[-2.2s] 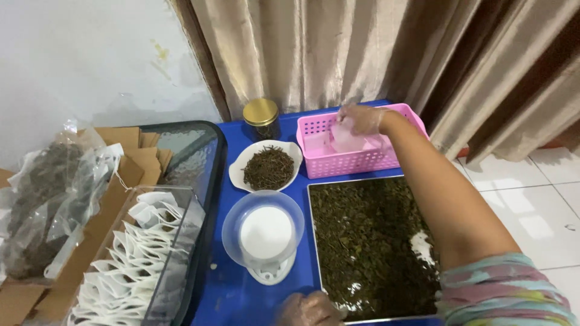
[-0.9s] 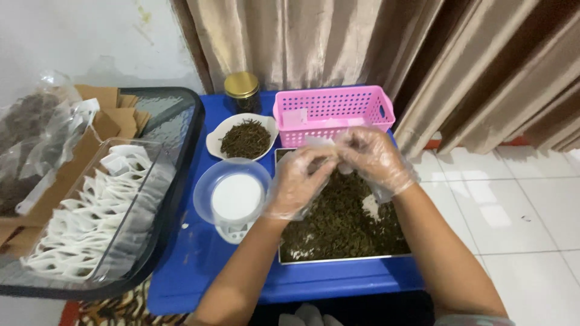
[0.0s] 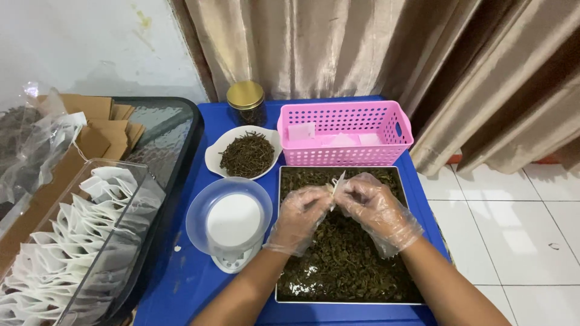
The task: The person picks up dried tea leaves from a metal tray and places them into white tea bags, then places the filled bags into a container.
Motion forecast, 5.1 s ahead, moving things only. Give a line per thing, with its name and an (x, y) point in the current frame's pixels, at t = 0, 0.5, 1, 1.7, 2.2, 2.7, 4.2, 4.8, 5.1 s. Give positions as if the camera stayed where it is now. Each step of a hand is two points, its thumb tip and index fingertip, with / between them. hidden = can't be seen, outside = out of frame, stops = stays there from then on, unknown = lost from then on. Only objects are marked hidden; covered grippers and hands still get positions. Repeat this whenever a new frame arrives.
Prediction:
white tea bag: (336, 189) (333, 192) (331, 199) (331, 197) (328, 199) (333, 200) (323, 198) stops
left hand: (333, 202)/(330, 197) (331, 202)/(330, 200) (333, 199)/(329, 203) (330, 197)/(327, 204) (325, 196)/(319, 202) (332, 222)/(333, 212) (333, 203)/(329, 194) (333, 209)/(331, 198) (331, 209)/(332, 199)
right hand: (335, 200)/(338, 194) (332, 203)/(334, 199) (332, 200)/(337, 205) (334, 200)/(337, 201) (337, 200)/(334, 199) (339, 199)/(335, 197) (350, 200)/(345, 195) (347, 196)/(339, 180) (339, 196)/(337, 190)

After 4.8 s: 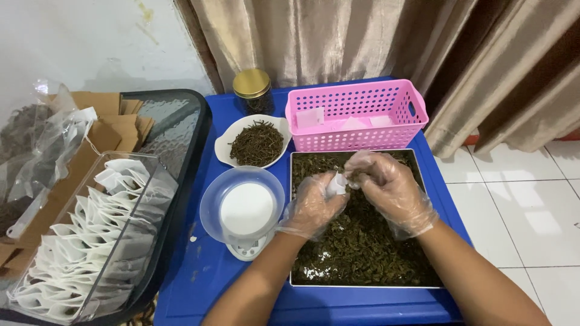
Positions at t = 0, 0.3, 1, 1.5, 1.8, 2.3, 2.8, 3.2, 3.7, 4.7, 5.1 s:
white tea bag: (336, 186) (336, 186) (323, 177) (328, 177) (331, 181) (333, 183) (333, 184) (333, 184) (336, 185) (344, 181) (350, 174)
left hand: (345, 193)/(343, 183) (343, 194)/(343, 184) (341, 179)/(340, 165) (338, 186)/(333, 175) (342, 191)/(338, 179) (345, 194)/(339, 178) (346, 195)/(341, 178) (348, 194)/(340, 177) (350, 195)/(343, 183) (352, 197)/(324, 153) (354, 196)/(335, 161)
right hand: (359, 179)/(350, 163) (351, 180)/(349, 173) (354, 259)/(333, 222) (348, 182)/(344, 169) (353, 187)/(344, 162) (353, 179)/(356, 166) (352, 179)/(355, 172) (355, 178)/(348, 170) (358, 174)/(354, 171) (360, 178)/(361, 182) (363, 176)/(358, 171)

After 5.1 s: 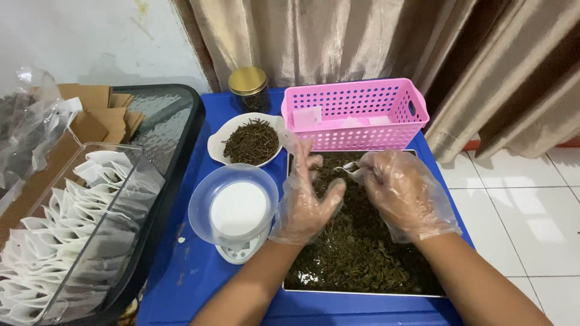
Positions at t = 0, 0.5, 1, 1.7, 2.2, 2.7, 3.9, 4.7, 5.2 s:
white tea bag: (350, 169) (347, 180) (349, 184) (324, 177) (320, 178) (330, 185) stops
left hand: (353, 192)/(333, 155) (353, 200)/(348, 170) (357, 205)/(357, 180) (343, 191)/(340, 178) (340, 183)/(328, 177) (347, 189)/(335, 191) (350, 192)/(336, 192) (349, 190)/(337, 193) (347, 194)/(338, 192)
right hand: (363, 171)/(358, 166) (362, 177)/(354, 173) (361, 178)/(353, 176) (353, 180)/(348, 174) (354, 204)/(345, 193) (348, 177)/(345, 163) (346, 183)/(351, 164) (354, 170)/(348, 165) (345, 190)/(335, 185)

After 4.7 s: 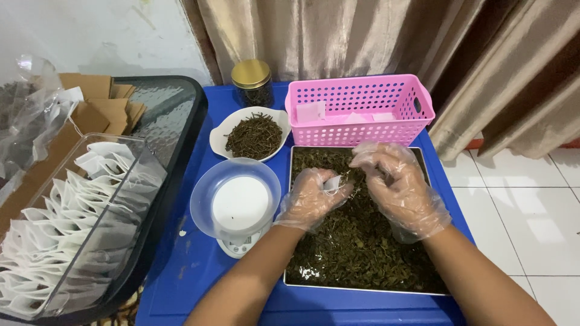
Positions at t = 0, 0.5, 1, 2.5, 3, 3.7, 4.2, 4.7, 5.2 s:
white tea bag: (333, 184) (330, 184) (336, 185) (329, 183) (318, 175) (316, 172) (325, 177) (335, 190) (333, 192)
left hand: (353, 188)/(340, 191) (350, 192)/(341, 190) (355, 192)/(351, 170) (355, 186)/(354, 184) (340, 177)/(331, 178) (340, 174)/(334, 170) (336, 185)/(333, 180) (351, 200)/(345, 192) (354, 202)/(336, 196)
right hand: (359, 169)/(353, 163) (349, 188)/(339, 183) (353, 177)/(349, 180) (347, 183)/(337, 175) (338, 218)/(343, 210) (355, 241)/(338, 228) (352, 174)/(355, 164) (348, 176)/(345, 162) (356, 179)/(349, 163)

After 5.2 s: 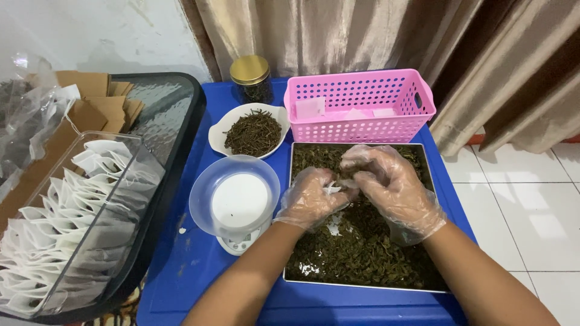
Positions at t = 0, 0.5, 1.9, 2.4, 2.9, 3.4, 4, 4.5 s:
left hand: (354, 199)/(336, 193) (355, 194)/(335, 191) (355, 196)/(331, 182) (355, 194)/(338, 189) (354, 194)/(338, 191) (349, 193)/(339, 193) (353, 185)/(346, 192) (354, 193)/(340, 199)
right hand: (355, 175)/(349, 160) (359, 174)/(350, 159) (343, 181)/(340, 174) (339, 184)/(340, 179) (348, 181)/(340, 178) (350, 181)/(334, 169) (343, 183)/(339, 175) (343, 182)/(341, 174)

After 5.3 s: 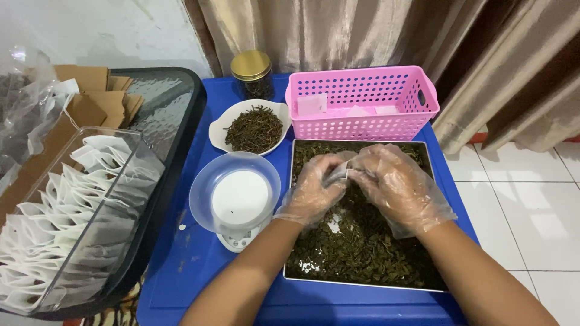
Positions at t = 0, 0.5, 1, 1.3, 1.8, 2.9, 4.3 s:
white tea bag: (338, 174) (339, 170) (342, 168) (341, 173) (343, 175) (271, 181) (230, 195)
left hand: (348, 182)/(346, 165) (351, 179)/(349, 157) (352, 183)/(354, 173) (354, 182)/(353, 170) (347, 187)/(346, 186) (354, 234)/(348, 232) (346, 216)/(350, 210)
right hand: (353, 175)/(353, 172) (353, 175)/(346, 163) (354, 163)/(359, 171) (354, 173)/(361, 174) (352, 166)/(359, 174) (282, 174)/(279, 167) (346, 234)/(336, 211)

